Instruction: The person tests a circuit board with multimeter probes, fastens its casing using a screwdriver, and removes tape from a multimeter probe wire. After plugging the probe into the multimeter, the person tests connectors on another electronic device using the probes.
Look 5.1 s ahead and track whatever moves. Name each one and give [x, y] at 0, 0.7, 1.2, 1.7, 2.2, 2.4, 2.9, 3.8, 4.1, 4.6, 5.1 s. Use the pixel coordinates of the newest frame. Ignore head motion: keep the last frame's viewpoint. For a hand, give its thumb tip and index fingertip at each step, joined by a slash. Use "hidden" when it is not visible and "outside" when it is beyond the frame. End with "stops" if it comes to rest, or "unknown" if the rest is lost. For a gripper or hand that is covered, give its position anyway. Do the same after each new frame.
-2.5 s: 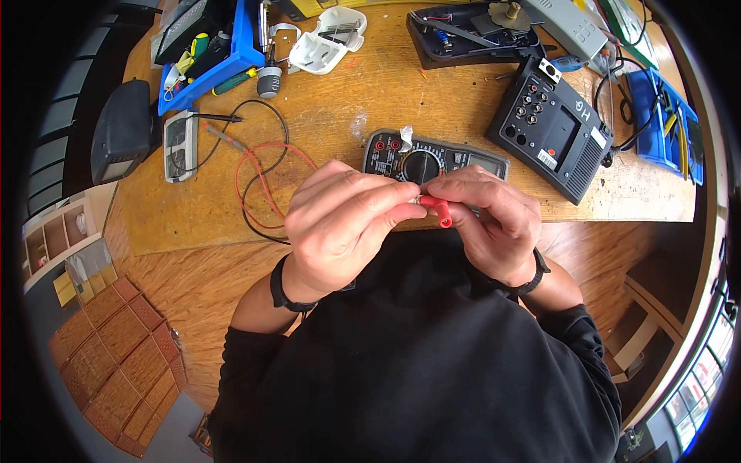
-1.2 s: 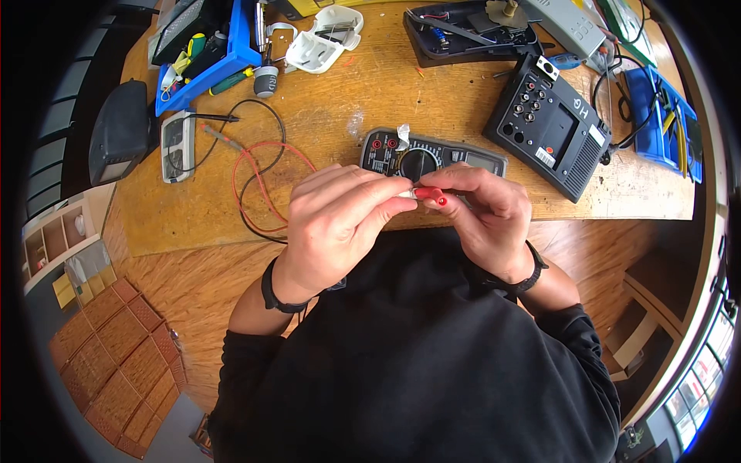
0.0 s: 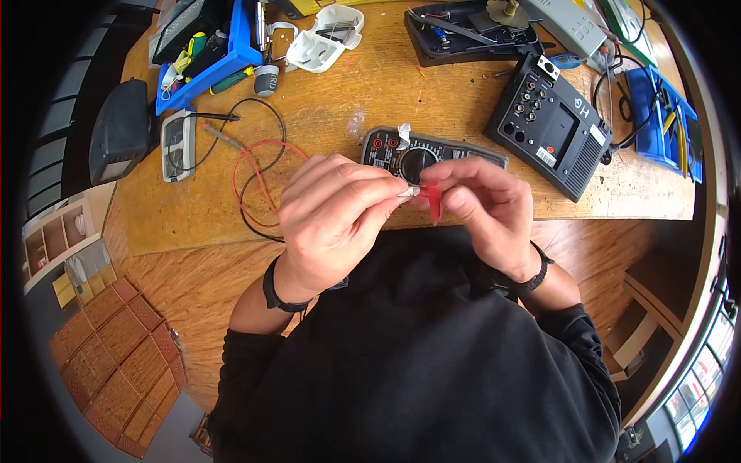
red multimeter probe lead: [431, 196] [446, 172] [441, 171] [443, 184] [440, 194] [439, 188] [448, 195] [455, 162] [449, 166] [445, 161] [440, 159]
white tape strip: [410, 191] [413, 180] [412, 183] [413, 186] [415, 191] [415, 188] [424, 186] [426, 167] hidden hidden hidden
left hand: [397, 189]/[396, 182] [383, 186]/[374, 171] [392, 191]/[387, 177] [387, 192]/[391, 178] [388, 192]/[392, 181] [388, 191]/[394, 180] [412, 190]/[406, 169] [406, 170]/[408, 155] stops
right hand: [445, 188]/[429, 165] [445, 181]/[437, 160] [442, 179]/[443, 138] [437, 191]/[434, 175] [450, 182]/[441, 164] [439, 199]/[434, 176] [442, 206]/[443, 186] [455, 180]/[445, 155] [452, 182]/[445, 158] [447, 179]/[437, 154] unknown

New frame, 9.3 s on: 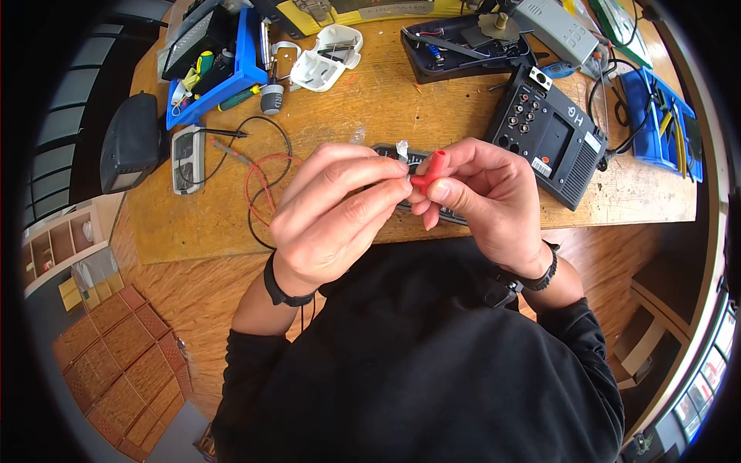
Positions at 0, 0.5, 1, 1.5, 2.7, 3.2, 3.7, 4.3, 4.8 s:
red multimeter probe lead: [431, 172] [433, 168] [430, 165] [429, 167] [415, 175] [419, 171] [426, 159] [437, 148] [421, 204]
white tape strip: [408, 178] [407, 176] [407, 174] hidden [400, 173] [402, 173] [401, 169] [408, 166] [387, 210]
left hand: [391, 192]/[403, 174] [395, 189]/[408, 173] [393, 188]/[401, 176] [390, 182]/[403, 163] [384, 175]/[386, 166] [387, 181]/[389, 172] [393, 182]/[395, 174] [384, 197]/[395, 191] [383, 175]/[398, 179]
right hand: [433, 184]/[420, 169] [434, 174]/[421, 163] [434, 174]/[419, 163] [433, 177]/[420, 165] [412, 185]/[415, 161] [412, 182]/[423, 171] [410, 170]/[423, 167] [425, 158]/[425, 160] [412, 208]/[412, 186]

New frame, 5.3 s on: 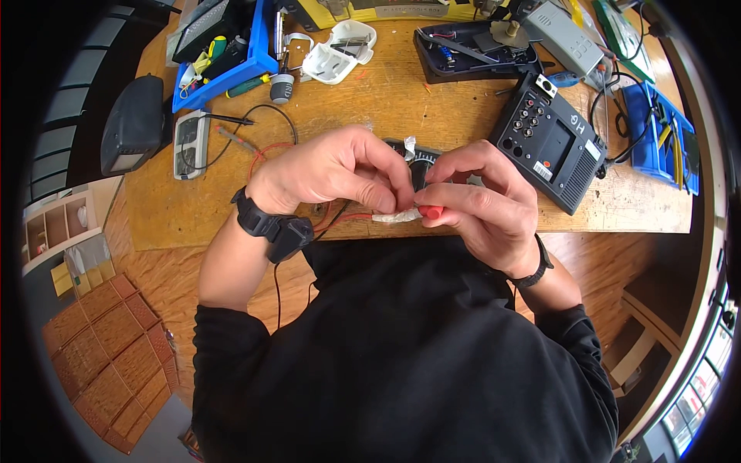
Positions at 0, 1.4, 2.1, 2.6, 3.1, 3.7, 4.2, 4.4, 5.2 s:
red multimeter probe lead: [430, 212] [423, 221] [420, 225] [424, 228] [429, 208] [440, 180] [445, 171] [449, 167] [458, 155]
white tape strip: [397, 215] [391, 226] [390, 226] [391, 230] [397, 209] [414, 185] [410, 187] [411, 187] [418, 166]
left hand: [392, 209]/[409, 208] [391, 220]/[405, 221] [392, 214]/[401, 214] [390, 227]/[402, 211] [394, 205]/[378, 196] [390, 204]/[379, 196] [382, 214]/[382, 209] [389, 219]/[388, 220] [412, 183]/[413, 130]
right hand: [420, 222]/[418, 196] [411, 235]/[408, 205] [410, 238]/[406, 210] [412, 241]/[409, 212] [417, 218]/[427, 201] [425, 186]/[438, 184] [427, 178]/[441, 179] [429, 171]/[443, 174] [444, 166]/[452, 160]

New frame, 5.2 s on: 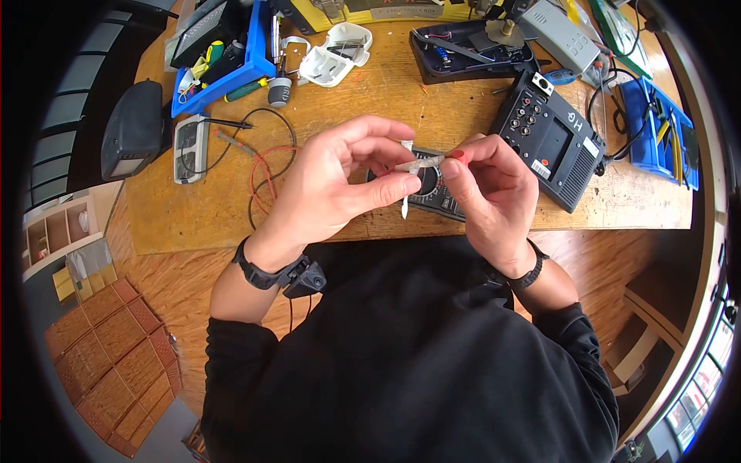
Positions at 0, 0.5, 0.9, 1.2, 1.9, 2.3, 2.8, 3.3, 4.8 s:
red multimeter probe lead: [454, 155] [447, 159] [446, 174] [450, 177] [449, 167] [463, 176] [457, 206] [447, 205] [451, 198]
white tape strip: [415, 167] [411, 169] [410, 177] [412, 177] [414, 169] [421, 185] [418, 220] [411, 221] [410, 197]
left hand: [409, 183]/[408, 131] [401, 181]/[413, 136] [400, 190]/[413, 132] [402, 185]/[418, 138] [392, 169]/[407, 151] [402, 196]/[411, 146] [392, 220]/[395, 225] [392, 222]/[379, 217] [384, 192]/[384, 184]
right hand: [440, 166]/[448, 160] [428, 172]/[429, 147] [422, 183]/[427, 163] [421, 183]/[428, 168] [425, 173]/[423, 164] [442, 190]/[437, 170] [431, 227]/[433, 209] [423, 228]/[425, 207] [425, 204]/[429, 201]

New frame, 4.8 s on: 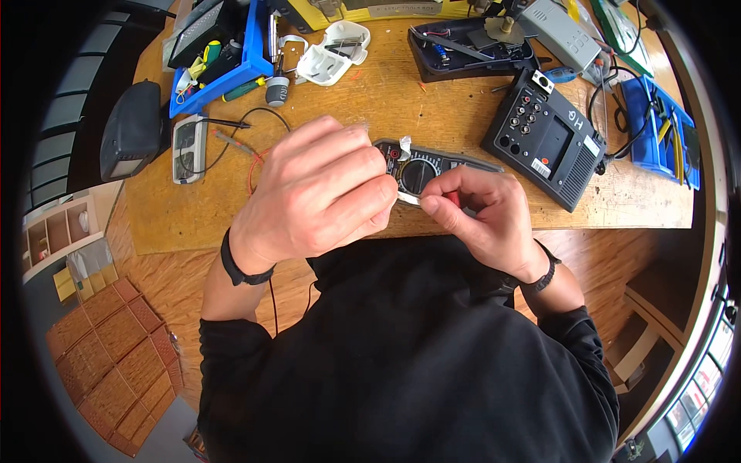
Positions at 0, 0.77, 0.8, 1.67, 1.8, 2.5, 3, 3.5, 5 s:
red multimeter probe lead: [449, 198] [446, 186] [444, 187] [460, 189] [461, 187] [425, 176] [424, 110] [420, 111] [403, 133]
white tape strip: [408, 198] [405, 172] [404, 171] [405, 181] [404, 179] [418, 180] [409, 150] [409, 148] [406, 185]
left hand: [382, 193]/[381, 185] [386, 184]/[387, 174] [385, 182]/[387, 173] [371, 184]/[376, 175] [371, 182]/[376, 173] [404, 183]/[408, 175] [405, 154]/[412, 150] [400, 154]/[411, 146] [406, 152]/[412, 158]
right hand: [423, 204]/[427, 201] [422, 185]/[423, 169] [421, 184]/[423, 169] [432, 184]/[438, 175] [432, 184]/[437, 174] [433, 182]/[430, 157] [399, 183]/[414, 163] [398, 176]/[412, 168] [412, 201]/[407, 192]

